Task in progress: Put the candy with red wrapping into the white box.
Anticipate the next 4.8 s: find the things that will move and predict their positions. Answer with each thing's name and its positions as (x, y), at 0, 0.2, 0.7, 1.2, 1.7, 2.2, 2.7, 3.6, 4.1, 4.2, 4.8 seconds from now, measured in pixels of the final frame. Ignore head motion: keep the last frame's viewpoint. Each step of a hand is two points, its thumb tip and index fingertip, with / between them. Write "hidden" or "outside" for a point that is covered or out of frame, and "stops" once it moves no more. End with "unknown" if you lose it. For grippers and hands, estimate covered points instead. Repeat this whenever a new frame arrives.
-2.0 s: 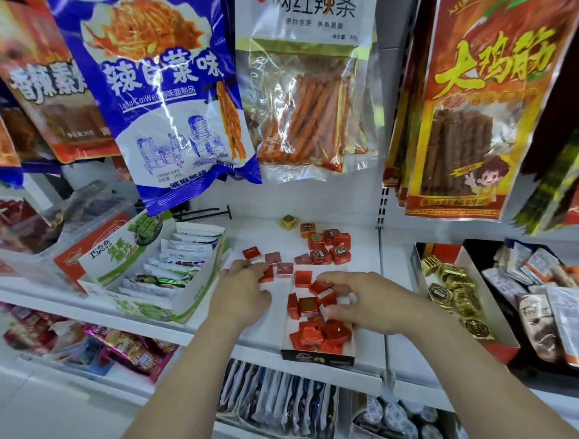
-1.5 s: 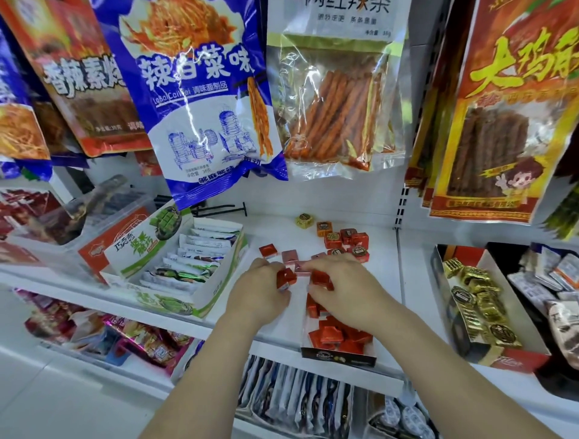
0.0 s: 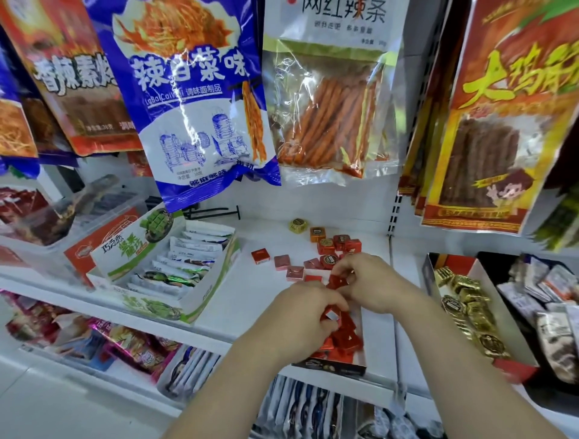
flat red candy: (261, 256) (261, 256) (261, 256) (261, 256) (261, 256) (261, 256) (261, 256) (318, 271) (347, 305) stops
pair of flat pink candies: (289, 267) (289, 267) (289, 267) (293, 273) (288, 278) (320, 296) (314, 308) stops
flat pink candy: (312, 263) (312, 263) (312, 263) (313, 265) (312, 253) (320, 274) (328, 297) stops
red and gold cube candy: hidden hidden hidden hidden hidden hidden hidden (355, 257) (356, 255) (357, 257) (365, 263)
left hand: (342, 317)/(354, 299) (347, 315)/(352, 301) (348, 323)/(344, 305) (279, 287)/(297, 253) (299, 288)/(294, 278) (335, 316)/(336, 289) (292, 279)/(312, 274) (315, 252)/(325, 253) (337, 261)/(349, 254) (327, 248)/(336, 235) (338, 274)/(348, 231)
right hand: (336, 289)/(330, 271) (339, 282)/(343, 277) (343, 276)/(344, 287) (320, 263)/(301, 244) (306, 258)/(305, 253) (326, 285)/(324, 279) (325, 300)/(322, 285) (354, 264)/(337, 249) (359, 260)/(351, 225) (357, 268)/(345, 226) (353, 273)/(345, 255)

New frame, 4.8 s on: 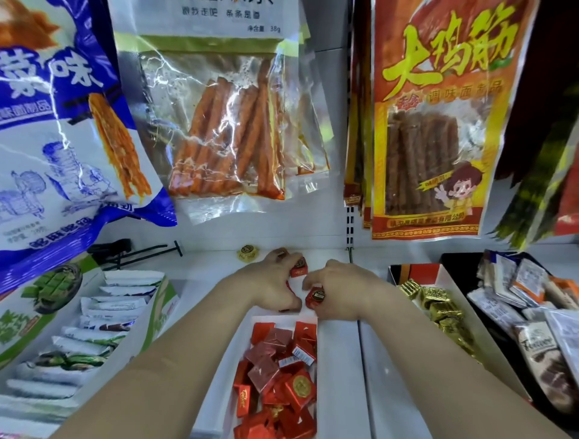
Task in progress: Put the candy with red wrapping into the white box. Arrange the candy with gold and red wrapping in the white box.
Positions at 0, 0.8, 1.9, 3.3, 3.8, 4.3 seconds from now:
white box of red candies: (276, 378) (276, 378) (276, 378) (257, 382) (246, 377) (246, 377)
white, red and black box of gold candies: (441, 315) (441, 315) (441, 315) (359, 349) (359, 335) (361, 337)
orange cube candy: (272, 257) (272, 257) (272, 257) (272, 257) (279, 252) (317, 250)
red and gold cube candy: (315, 297) (341, 280) hidden hidden hidden hidden
bunch of red and gold cube candies: (295, 276) (301, 278) (440, 315) hidden hidden hidden
left hand: (294, 307)/(302, 252) (312, 291)/(313, 270) (481, 349)/(463, 284) (290, 337)/(268, 285) (293, 251)/(271, 245) (329, 262)/(318, 253)
right hand: (310, 304)/(300, 282) (338, 285)/(314, 264) (477, 312)/(434, 272) (310, 352)/(352, 284) (334, 283)/(345, 257) (370, 322)/(357, 273)

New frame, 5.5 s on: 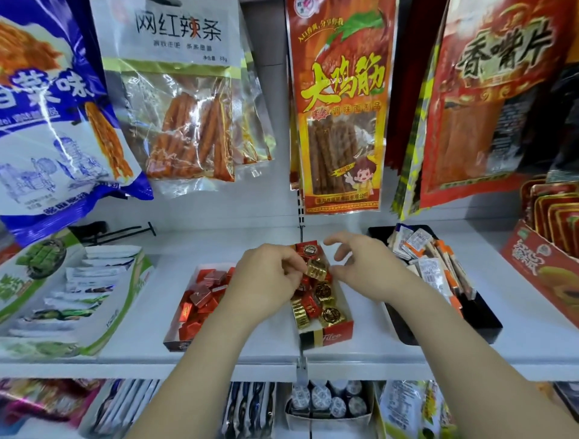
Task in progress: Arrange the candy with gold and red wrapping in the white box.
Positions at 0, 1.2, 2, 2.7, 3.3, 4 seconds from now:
gold cube candy: (316, 271) (307, 241) (292, 233) (292, 234) (298, 250) (293, 250)
red and gold cube candy: (310, 251) (293, 254) (299, 253) (295, 253) (318, 256) (315, 259)
gold cube candy: (300, 313) (300, 313) (300, 313) (300, 313) (300, 313) (315, 310)
left hand: (299, 270)/(309, 266) (301, 259)/(291, 255) (289, 254)/(292, 247) (296, 242)/(300, 232) (297, 252)/(302, 246) (309, 303)/(311, 296)
right hand: (328, 265)/(322, 238) (315, 254)/(308, 242) (320, 250)/(317, 239) (292, 258)/(288, 237) (329, 261)/(313, 251) (334, 316)/(324, 300)

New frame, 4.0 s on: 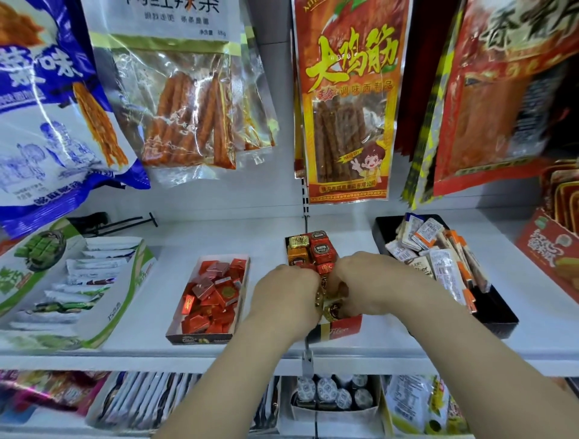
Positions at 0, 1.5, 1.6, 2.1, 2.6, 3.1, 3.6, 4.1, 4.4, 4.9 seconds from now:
gold cube candy: (321, 303) (320, 314) (322, 315) (310, 287) (314, 288) (316, 300) (316, 303) (321, 311) (321, 308) (317, 312)
gold cube candy: (335, 308) (335, 312) (335, 312) (328, 284) (330, 283) (332, 286) (341, 287) (338, 304) (340, 306) (343, 306)
left hand: (314, 296)/(317, 288) (316, 309)/(324, 304) (315, 311)/(324, 309) (300, 283)/(312, 273) (314, 289)/(313, 274) (312, 279)/(320, 283) (327, 288)/(328, 284) (329, 309)/(331, 302) (335, 315)/(328, 301) (301, 264)/(308, 263)
right hand: (340, 309)/(330, 293) (335, 310)/(326, 306) (333, 310)/(326, 307) (327, 289)/(316, 275) (327, 290)/(318, 273) (331, 297)/(316, 279) (339, 303)/(328, 281) (336, 313)/(323, 297) (337, 304)/(322, 297) (339, 253)/(328, 252)

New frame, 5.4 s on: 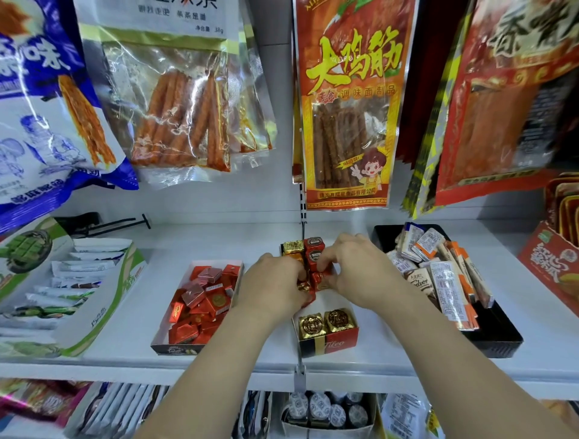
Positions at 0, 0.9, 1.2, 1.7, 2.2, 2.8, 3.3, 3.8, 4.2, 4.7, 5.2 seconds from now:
red and gold cube candy: (316, 259) (317, 259) (314, 259) (314, 259) (314, 259) (314, 259) (314, 259) (315, 279) (316, 281) (323, 278) (333, 255)
red and gold cube candy: (314, 243) (314, 243) (314, 243) (314, 243) (314, 243) (314, 243) (314, 243) (314, 243) (314, 243) (314, 244) (301, 230)
red and gold cube candy: (306, 291) (306, 294) (304, 293) (305, 300) (306, 306) (314, 304) (311, 309) stops
red and gold cube candy: (321, 279) (321, 279) (320, 279) (323, 282) (325, 278) (331, 302) stops
left hand: (314, 289)/(308, 275) (311, 289)/(305, 279) (312, 298)/(305, 279) (319, 304)/(312, 293) (309, 296)/(312, 288) (313, 297)/(318, 290) (312, 303)/(317, 297) (296, 260)/(299, 234) (292, 256)/(298, 239) (317, 244)/(318, 224) (304, 224)/(308, 210)
right hand: (320, 274)/(315, 264) (317, 272)/(309, 245) (317, 278)/(315, 262) (314, 277)/(316, 267) (322, 273)/(319, 261) (319, 289)/(316, 287) (329, 296)/(312, 296) (311, 281)/(305, 263) (313, 281)/(308, 264) (321, 280)/(317, 266) (332, 255)/(331, 248)

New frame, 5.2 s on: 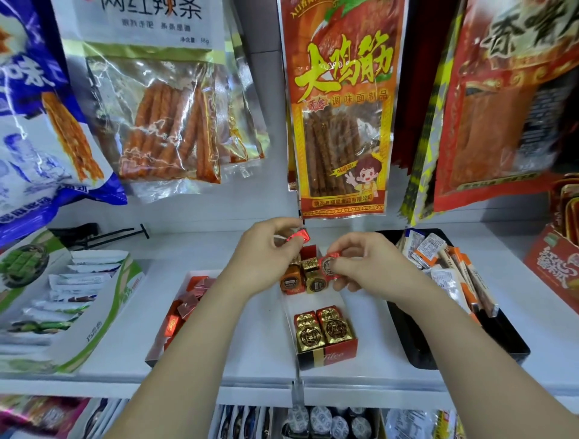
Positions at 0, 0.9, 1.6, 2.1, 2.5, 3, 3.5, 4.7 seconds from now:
orange cube candy: (290, 281) (290, 281) (290, 281) (290, 281) (290, 281) (288, 275) (285, 269) (285, 256)
red and gold cube candy: (329, 264) (324, 292) (330, 310) stops
red and gold cube candy: (298, 238) (304, 310) stops
left hand: (300, 232)/(304, 218) (313, 299)/(303, 296) (314, 303)/(315, 301) (318, 317)/(317, 296) (316, 336)/(314, 292) (299, 275)/(300, 267) (294, 268)/(291, 249) (287, 246)/(289, 239)
right hand: (329, 264)/(328, 256) (314, 286)/(314, 281) (320, 303)/(309, 297) (321, 313)/(307, 295) (332, 329)/(306, 295) (320, 258)/(315, 254) (311, 279)/(304, 263) (299, 275)/(299, 263)

